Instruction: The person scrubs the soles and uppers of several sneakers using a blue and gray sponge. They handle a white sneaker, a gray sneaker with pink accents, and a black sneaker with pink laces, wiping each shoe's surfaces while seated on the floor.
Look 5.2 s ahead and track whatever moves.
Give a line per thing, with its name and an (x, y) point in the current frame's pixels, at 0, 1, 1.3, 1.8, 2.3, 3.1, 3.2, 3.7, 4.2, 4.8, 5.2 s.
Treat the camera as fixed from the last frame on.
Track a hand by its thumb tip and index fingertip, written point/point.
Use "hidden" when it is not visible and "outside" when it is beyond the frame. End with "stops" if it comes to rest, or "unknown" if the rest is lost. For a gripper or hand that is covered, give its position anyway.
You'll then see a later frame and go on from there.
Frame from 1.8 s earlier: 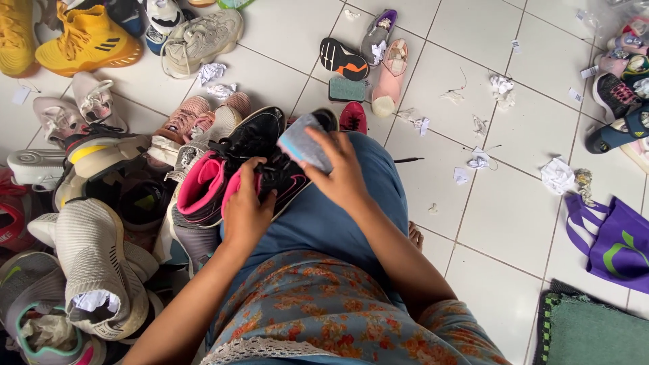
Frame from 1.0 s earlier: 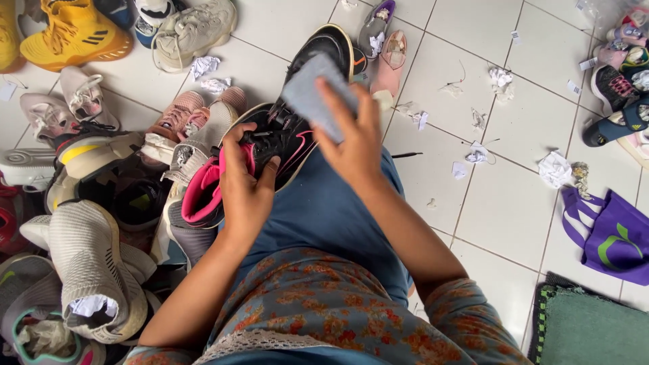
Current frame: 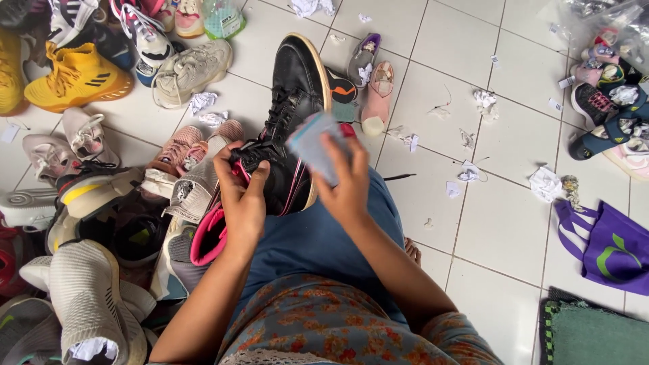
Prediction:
blue, gray and pink sponge: (318, 146) (327, 152) (337, 192) (359, 170) (318, 135) (294, 142) (304, 136) (292, 169) (339, 129) (331, 174) (308, 180)
black and pink high-top sneaker: (289, 132) (281, 113) (286, 123) (313, 151) (285, 90) (249, 139) (251, 141) (255, 134) (279, 131) (316, 196) (314, 201)
left hand: (261, 163)/(238, 144) (250, 141)/(234, 133) (247, 138)/(227, 128) (334, 196)/(316, 126) (265, 115)/(244, 79) (218, 144)/(211, 123) (205, 143)/(205, 125) (196, 142)/(198, 125) (225, 151)/(222, 137) (326, 232)/(326, 227) (320, 240)/(325, 234)
right hand: (314, 169)/(325, 139) (323, 172)/(339, 140) (347, 204)/(333, 173) (364, 183)/(362, 152) (310, 168)/(341, 126) (293, 164)/(303, 134) (299, 159)/(313, 128) (290, 189)/(299, 163) (328, 154)/(350, 122) (333, 197)/(328, 161) (312, 196)/(306, 169)

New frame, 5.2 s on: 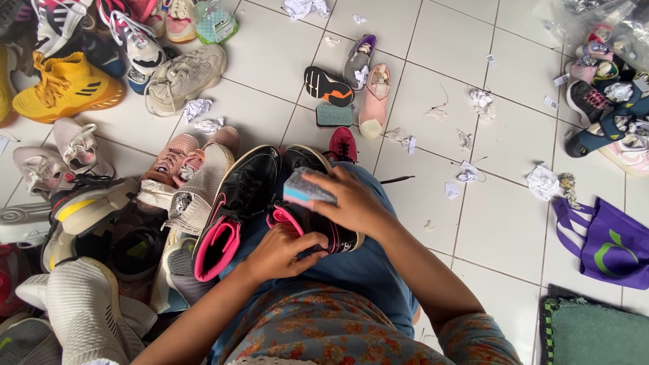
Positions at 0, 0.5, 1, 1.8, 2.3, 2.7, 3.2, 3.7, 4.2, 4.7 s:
blue, gray and pink sponge: (308, 189) (308, 158) (313, 173) (300, 139) (314, 136) (325, 136) (293, 152) (307, 125) (314, 145) (322, 156)
black and pink high-top sneaker: (314, 211) (316, 210) (313, 202) (263, 126) (247, 126) (241, 118) (256, 127) (259, 135) (236, 123) (266, 140)
left hand: (322, 251)/(327, 244) (323, 253)/(323, 249) (328, 231)/(336, 224) (223, 140)/(224, 122) (198, 148)/(196, 131) (186, 147)/(182, 130) (217, 150)/(216, 136) (222, 154)/(221, 141) (179, 155)/(179, 136) (228, 165)/(222, 151)
right hand: (312, 205)/(305, 178) (311, 175)/(308, 147) (318, 189)/(311, 160) (292, 170)/(313, 134) (307, 158)/(326, 132) (312, 153)/(334, 130) (287, 179)/(305, 146) (299, 150)/(316, 118) (304, 170)/(327, 143) (313, 192)/(339, 147)

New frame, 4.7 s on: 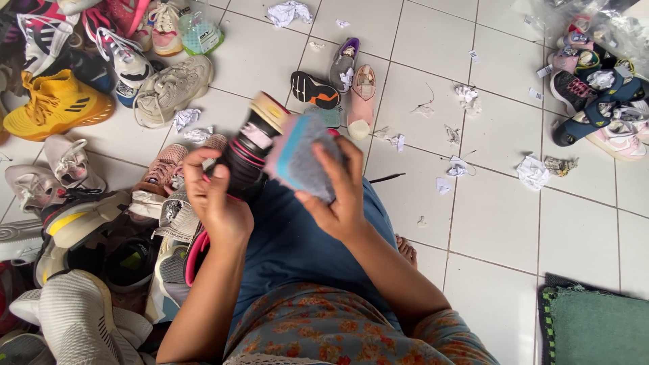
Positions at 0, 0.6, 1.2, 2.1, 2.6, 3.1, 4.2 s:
blue, gray and pink sponge: (303, 156) (329, 178) (306, 181) (289, 166) (285, 168) (281, 170) (275, 135)
black and pink high-top sneaker: (251, 145) (312, 208) (304, 213) (276, 213) (274, 226) stops
black and pink high-top sneaker: (197, 253) (197, 253) (197, 253) (197, 253) (228, 217) (224, 216) (211, 187)
left hand: (213, 171)/(207, 158) (315, 232)/(316, 229) (316, 252)/(318, 251) (269, 293)/(286, 266) (226, 255)/(214, 215) (206, 265)/(205, 228) (180, 205)/(206, 190)
right hand: (297, 192)/(319, 146) (333, 194)/(326, 168) (310, 197)/(303, 170) (293, 182)/(291, 150) (283, 185)/(291, 154) (281, 188)/(286, 155) (281, 161)/(275, 126)

